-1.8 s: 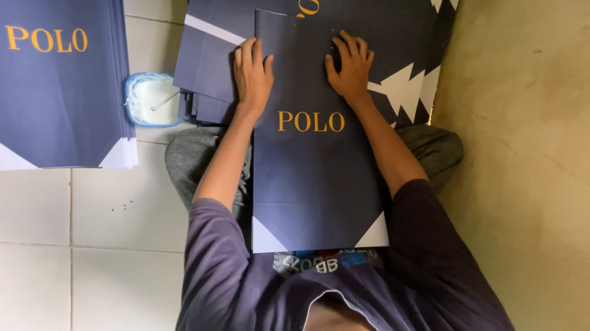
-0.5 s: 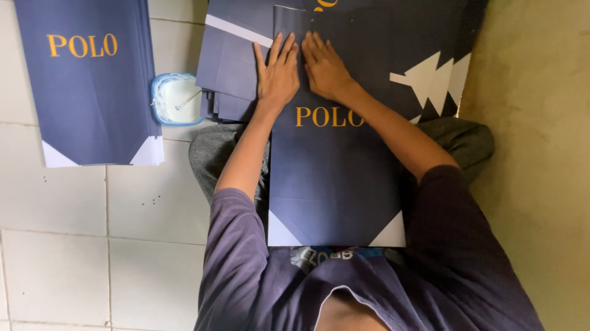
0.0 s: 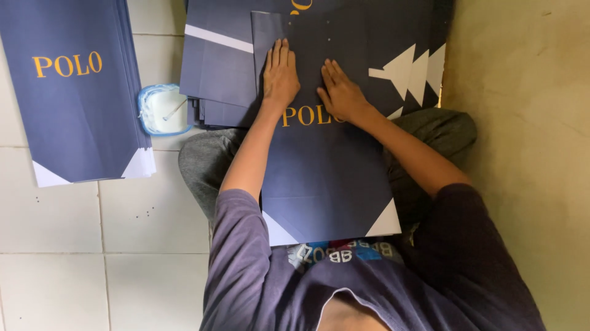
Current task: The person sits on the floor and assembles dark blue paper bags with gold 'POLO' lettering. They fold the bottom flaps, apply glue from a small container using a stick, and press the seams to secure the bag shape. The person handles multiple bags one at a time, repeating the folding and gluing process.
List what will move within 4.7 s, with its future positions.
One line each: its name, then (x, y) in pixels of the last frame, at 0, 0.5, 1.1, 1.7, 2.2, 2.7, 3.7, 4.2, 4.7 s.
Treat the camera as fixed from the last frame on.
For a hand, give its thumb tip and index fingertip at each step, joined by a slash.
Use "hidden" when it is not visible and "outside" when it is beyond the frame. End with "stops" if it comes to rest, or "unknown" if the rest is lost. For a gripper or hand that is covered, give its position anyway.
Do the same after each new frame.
dark blue POLO paper bag: (321, 129) (318, 124) (316, 120) (315, 64) (311, 51) (311, 53) (310, 42) (315, 31) (311, 43)
left hand: (288, 73)/(292, 52) (294, 61)/(290, 39) (297, 67)/(286, 45) (293, 72)/(288, 46) (293, 53)/(287, 27) (296, 63)/(293, 41) (296, 82)/(273, 45) (299, 81)/(277, 44) (274, 70)/(271, 35)
right hand: (317, 90)/(322, 67) (332, 35)/(333, 14) (303, 131)/(323, 106) (298, 71)/(322, 29) (303, 73)/(328, 40) (308, 117)/(332, 86) (276, 49)/(274, 21) (277, 27)/(271, 4) (305, 79)/(280, 55)

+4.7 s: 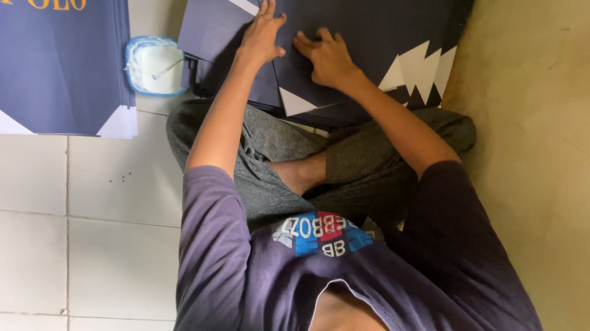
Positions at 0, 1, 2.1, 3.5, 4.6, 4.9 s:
dark blue POLO paper bag: (327, 32) (318, 52) (323, 60) (324, 49) (324, 56) (323, 58)
left hand: (283, 54)/(285, 16) (285, 93)/(272, 103) (282, 91)/(277, 96) (277, 95)/(273, 98) stops
right hand: (316, 70)/(294, 40) (295, 119)/(290, 96) (293, 115)/(280, 105) (301, 39)/(278, 20) (317, 116)/(310, 104) (369, 108)/(361, 92)

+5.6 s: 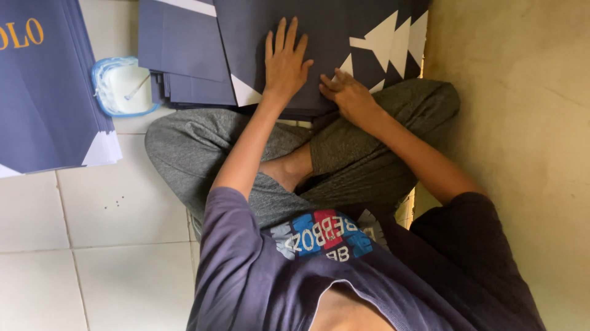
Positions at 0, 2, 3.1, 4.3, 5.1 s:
dark blue POLO paper bag: (281, 32) outside (308, 79) (316, 75) (317, 79)
left hand: (309, 59)/(304, 35) (308, 52)/(300, 23) (254, 126)/(252, 129) (243, 54)/(235, 43) (254, 58)/(242, 36)
right hand: (342, 96)/(320, 84) outside (383, 92)/(378, 61) (243, 5)/outside (273, 48)/(257, 25)

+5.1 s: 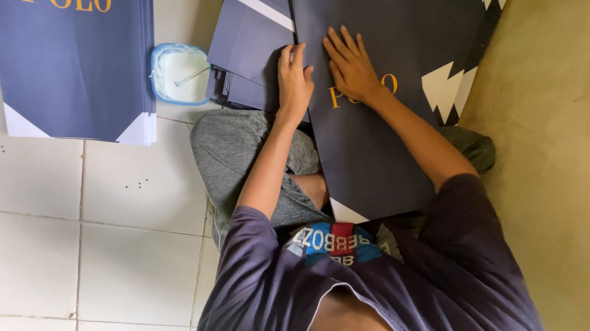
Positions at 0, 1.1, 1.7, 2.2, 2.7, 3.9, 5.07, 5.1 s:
left hand: (309, 67)/(305, 45) (298, 54)/(300, 30) (332, 27)/outside (306, 24)/outside (302, 27)/(295, 5) (301, 31)/(290, 5) (286, 26)/outside (287, 26)/outside
right hand: (331, 62)/(323, 38) (335, 20)/outside (347, 24)/outside (336, 20)/outside (361, 3)/outside (309, 13)/outside (313, 68)/(292, 56) (313, 74)/(291, 60)

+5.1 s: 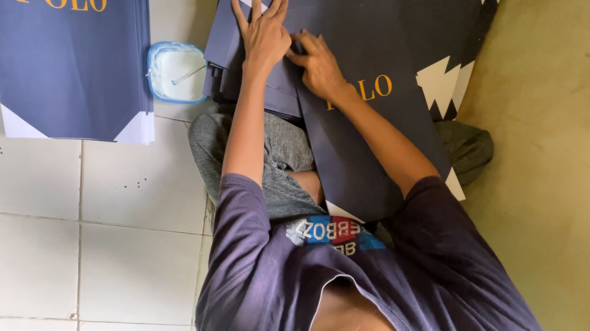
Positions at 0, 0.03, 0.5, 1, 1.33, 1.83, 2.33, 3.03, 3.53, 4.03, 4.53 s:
dark blue POLO paper bag: (361, 101) (361, 101) (357, 101) (363, 104) (363, 106) (279, 87) (53, 86) (75, 65) stops
dark blue POLO paper bag: (226, 37) (226, 37) (226, 37) (226, 37) (226, 37) (226, 37) (226, 37) (226, 37) (345, 23) (331, 28) (338, 26)
left hand: (278, 26)/outside (279, 25)/outside (285, 31)/(288, 4) (314, 73)/(302, 49) (326, 144)/(313, 117) (213, 70)/(200, 58) (69, 95)/(27, 71) (156, 117)/(133, 100) (236, 66)/(224, 46) (323, 91)/(316, 60) (335, 97)/(324, 67)
right hand: (306, 68)/(285, 56) (306, 73)/(284, 60) (317, 143)/(298, 126) (365, 67)/(375, 40) (388, 85)/(410, 68) (345, 90)/(357, 49) (133, 29)/(143, 10) (162, 39)/(166, 21) (350, 69)/(350, 56) (403, 53)/(417, 36) (388, 57)/(411, 34)

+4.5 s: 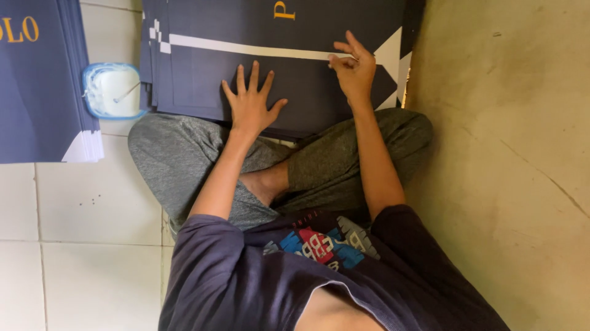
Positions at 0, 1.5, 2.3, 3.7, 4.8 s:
dark blue POLO paper bag: (277, 32) (201, 48) (191, 52) (245, 45) (248, 54)
thin glue stick: (127, 92) (161, 87) (124, 92) (139, 74) (262, 82)
left hand: (286, 100)/(271, 72) (250, 107)/(229, 83) (243, 89)/(230, 66) (263, 106)/(259, 79) (230, 105)/(207, 62)
right hand: (330, 56)/(349, 32) (171, 78)/(167, 74) (112, 95)/(115, 94) (135, 70)/(134, 70) (280, 72)/(284, 72)

